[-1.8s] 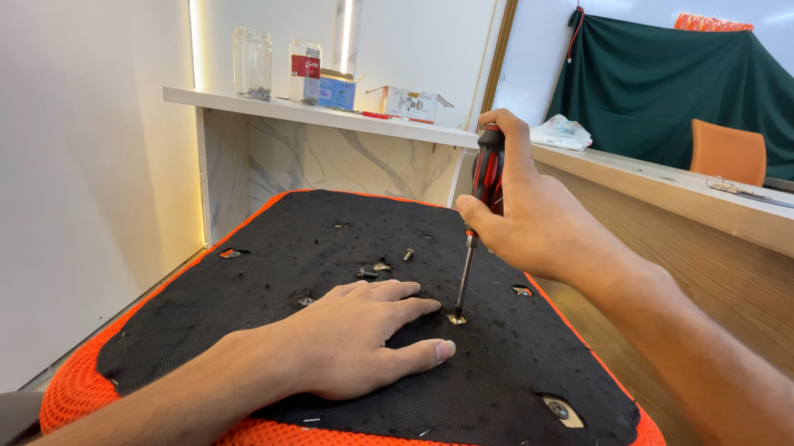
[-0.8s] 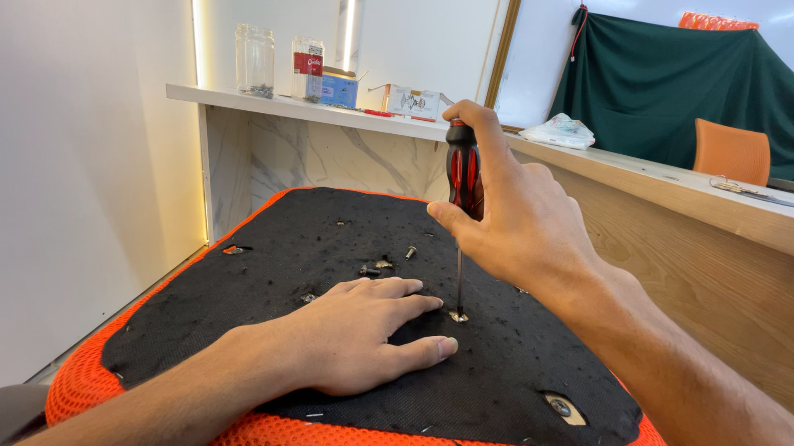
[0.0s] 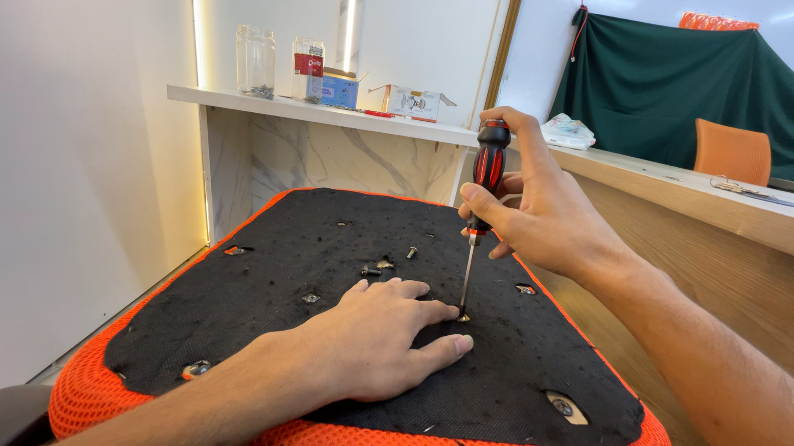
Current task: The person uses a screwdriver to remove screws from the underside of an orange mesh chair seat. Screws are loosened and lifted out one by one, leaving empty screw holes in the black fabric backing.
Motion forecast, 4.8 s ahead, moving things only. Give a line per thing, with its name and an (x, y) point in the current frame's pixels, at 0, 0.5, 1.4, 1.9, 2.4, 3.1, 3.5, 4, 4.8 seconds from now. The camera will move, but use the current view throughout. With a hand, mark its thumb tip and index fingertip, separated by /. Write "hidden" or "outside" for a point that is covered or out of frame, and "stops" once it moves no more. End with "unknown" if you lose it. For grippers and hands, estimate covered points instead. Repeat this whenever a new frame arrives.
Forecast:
red and black screwdriver: (480, 213) (488, 214) (345, 191) (348, 185) (337, 187) (344, 190) (361, 200) (399, 227) (363, 203)
left hand: (462, 347)/(448, 315) (402, 309)/(395, 293) (309, 296)/(316, 294) (310, 294)/(315, 293) (312, 296)/(310, 297) (326, 296)/(319, 293) (323, 299)/(328, 293) (325, 304)/(337, 292) (317, 304)/(312, 294)
right hand: (464, 190)/(485, 119) (498, 182)/(545, 141) (333, 158)/(367, 85) (333, 157)/(372, 78) (319, 174)/(352, 76) (340, 181)/(338, 183) (379, 180)/(351, 175) (446, 183)/(407, 199) (345, 190)/(358, 189)

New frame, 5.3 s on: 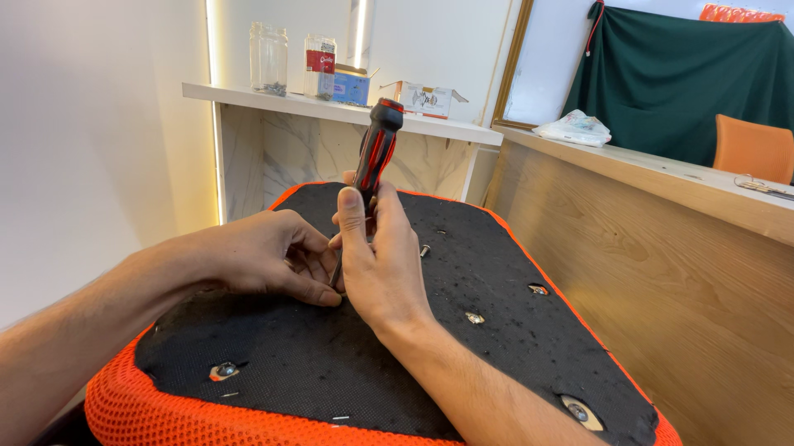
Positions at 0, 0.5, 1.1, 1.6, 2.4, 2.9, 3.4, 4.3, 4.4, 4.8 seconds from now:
red and black screwdriver: (361, 201) (376, 209) (374, 201) (377, 203) (379, 204) (388, 213) (390, 216) (366, 201) (370, 203) (371, 211)
right hand: (351, 193)/(347, 190) (357, 191)/(351, 199) (385, 184)/(349, 189) (392, 181)/(352, 185) (358, 191)/(354, 199) (377, 191)/(361, 205) (400, 207)/(377, 199) (347, 195)/(346, 210) (358, 193)/(344, 203) (351, 201)/(346, 203)

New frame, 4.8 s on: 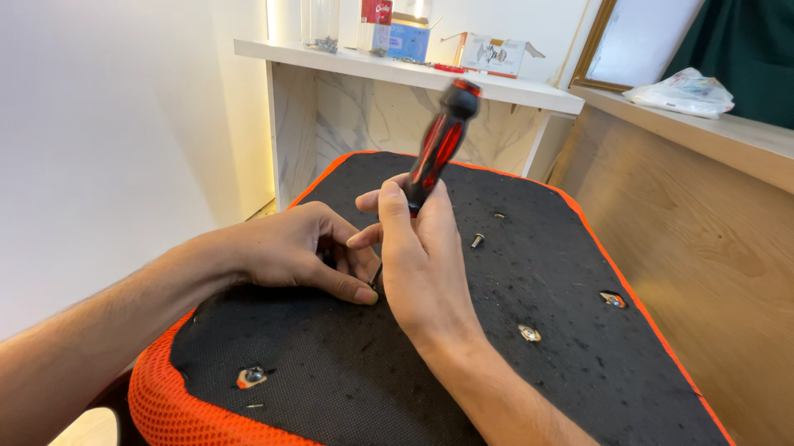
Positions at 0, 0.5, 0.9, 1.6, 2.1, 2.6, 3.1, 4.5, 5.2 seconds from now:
red and black screwdriver: (416, 198) (417, 199) (409, 199) (404, 190) (401, 186) (417, 187) (419, 186) (410, 190) (402, 184)
left hand: (366, 302)/(373, 291) (360, 303)/(373, 287) (353, 306)/(369, 290) (344, 297)/(358, 285) (378, 298)/(372, 295) (380, 289)/(379, 280) (383, 296)/(376, 287) (380, 284)/(371, 282) (371, 298)/(370, 286)
right hand: (393, 187)/(388, 187) (393, 186)/(386, 197) (412, 188)/(391, 184) (396, 179)/(377, 183) (386, 177)/(375, 185) (398, 179)/(390, 185) (400, 178)/(385, 187) (382, 182)/(375, 188) (418, 163)/(373, 158)

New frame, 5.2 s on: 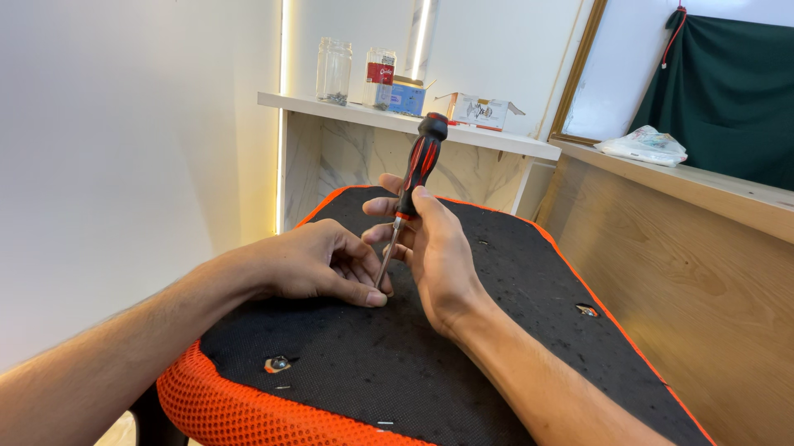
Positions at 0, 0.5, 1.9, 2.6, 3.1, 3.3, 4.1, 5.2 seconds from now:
red and black screwdriver: (406, 204) (409, 207) (429, 219) (419, 205) (421, 207) (425, 215) stops
left hand: (377, 303)/(376, 295) (382, 287)/(375, 298) (365, 276)/(364, 236) (369, 269)/(369, 251) stops
right hand: (420, 187)/(382, 184) (421, 201)/(383, 201) (451, 198)/(406, 202) (418, 191)/(401, 201) (414, 189)/(403, 196) (439, 190)/(402, 195) (415, 187)/(395, 208) (438, 192)/(406, 200)

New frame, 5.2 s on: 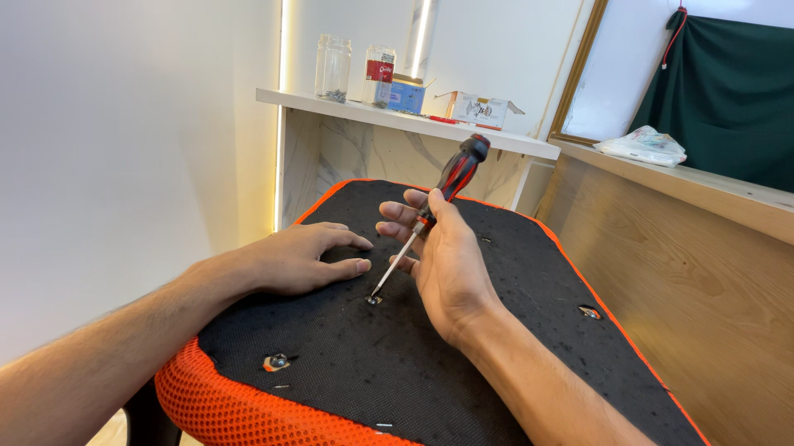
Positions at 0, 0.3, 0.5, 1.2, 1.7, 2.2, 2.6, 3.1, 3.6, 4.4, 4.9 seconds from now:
red and black screwdriver: (428, 214) (417, 204) (423, 215) (403, 225) (447, 226) (526, 228) (497, 248) (504, 260) (505, 268) (506, 266) (513, 263)
left hand: (366, 268)/(365, 247) (366, 268)/(365, 247) (365, 269)/(366, 249) (367, 268)/(366, 246) (368, 268)/(368, 248) (424, 309)/(430, 269) (441, 279)/(437, 273) (417, 280)/(422, 269) (420, 277)/(419, 268) (420, 277)/(425, 261) (422, 280)/(420, 267)
right hand: (437, 190)/(405, 198) (412, 190)/(392, 200) (437, 189)/(401, 194) (425, 193)/(401, 190) (468, 188)/(449, 193) (527, 196)/(541, 209) (497, 228)/(499, 244) (506, 246)/(502, 258) (509, 253)/(506, 269) (523, 241)/(503, 268) (519, 249)/(510, 264)

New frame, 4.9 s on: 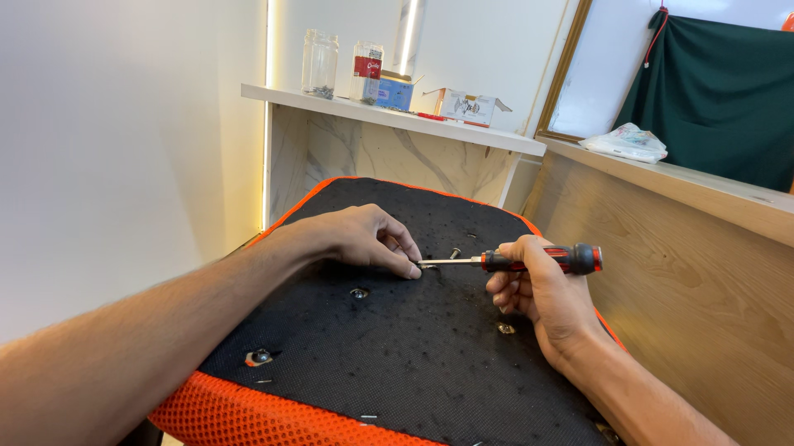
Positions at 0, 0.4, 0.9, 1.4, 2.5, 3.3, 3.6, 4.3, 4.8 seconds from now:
red and black screwdriver: (504, 260) (503, 269) (503, 268) (504, 267) (487, 251) (512, 260) (519, 258) stops
right hand: (509, 246)/(501, 261) (511, 253)/(506, 270) (512, 254)/(501, 270) (511, 254)/(501, 269) (438, 247)/(436, 256) (463, 258)/(462, 268) (471, 259)/(464, 267) (468, 254)/(451, 265) (471, 255)/(454, 262)

